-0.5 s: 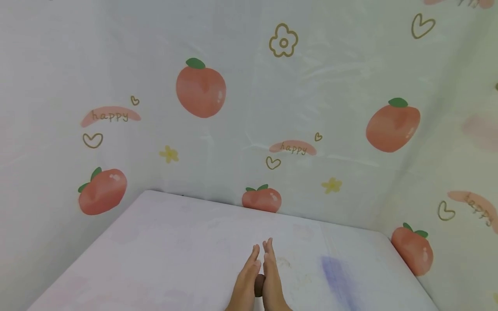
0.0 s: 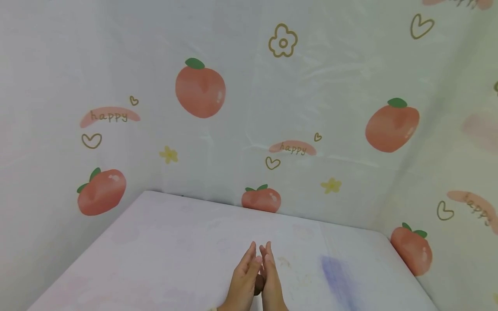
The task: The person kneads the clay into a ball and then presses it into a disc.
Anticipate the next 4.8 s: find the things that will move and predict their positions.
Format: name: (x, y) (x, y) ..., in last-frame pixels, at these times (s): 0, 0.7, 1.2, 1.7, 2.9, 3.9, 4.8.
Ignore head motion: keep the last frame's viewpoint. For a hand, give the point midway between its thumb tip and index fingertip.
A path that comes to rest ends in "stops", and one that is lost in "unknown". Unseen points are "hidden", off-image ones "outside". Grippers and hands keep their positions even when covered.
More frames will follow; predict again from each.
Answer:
brown clay ball: (258, 283) (239, 278) hidden hidden hidden hidden hidden
left hand: (254, 251) (247, 253) (242, 250) (244, 261) unknown
right hand: (266, 248) (271, 269) (270, 275) (266, 274) (267, 279) (271, 275) (276, 276)

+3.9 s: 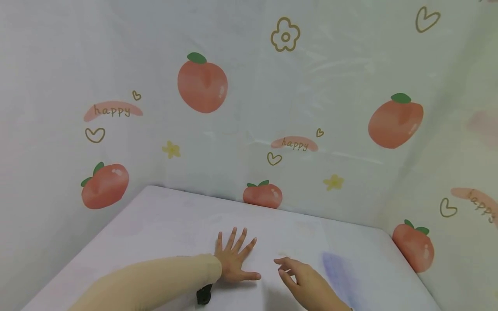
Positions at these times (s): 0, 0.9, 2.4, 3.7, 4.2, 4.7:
right hand: (271, 269) (276, 271) (281, 277) (280, 280) (281, 281) (280, 275)

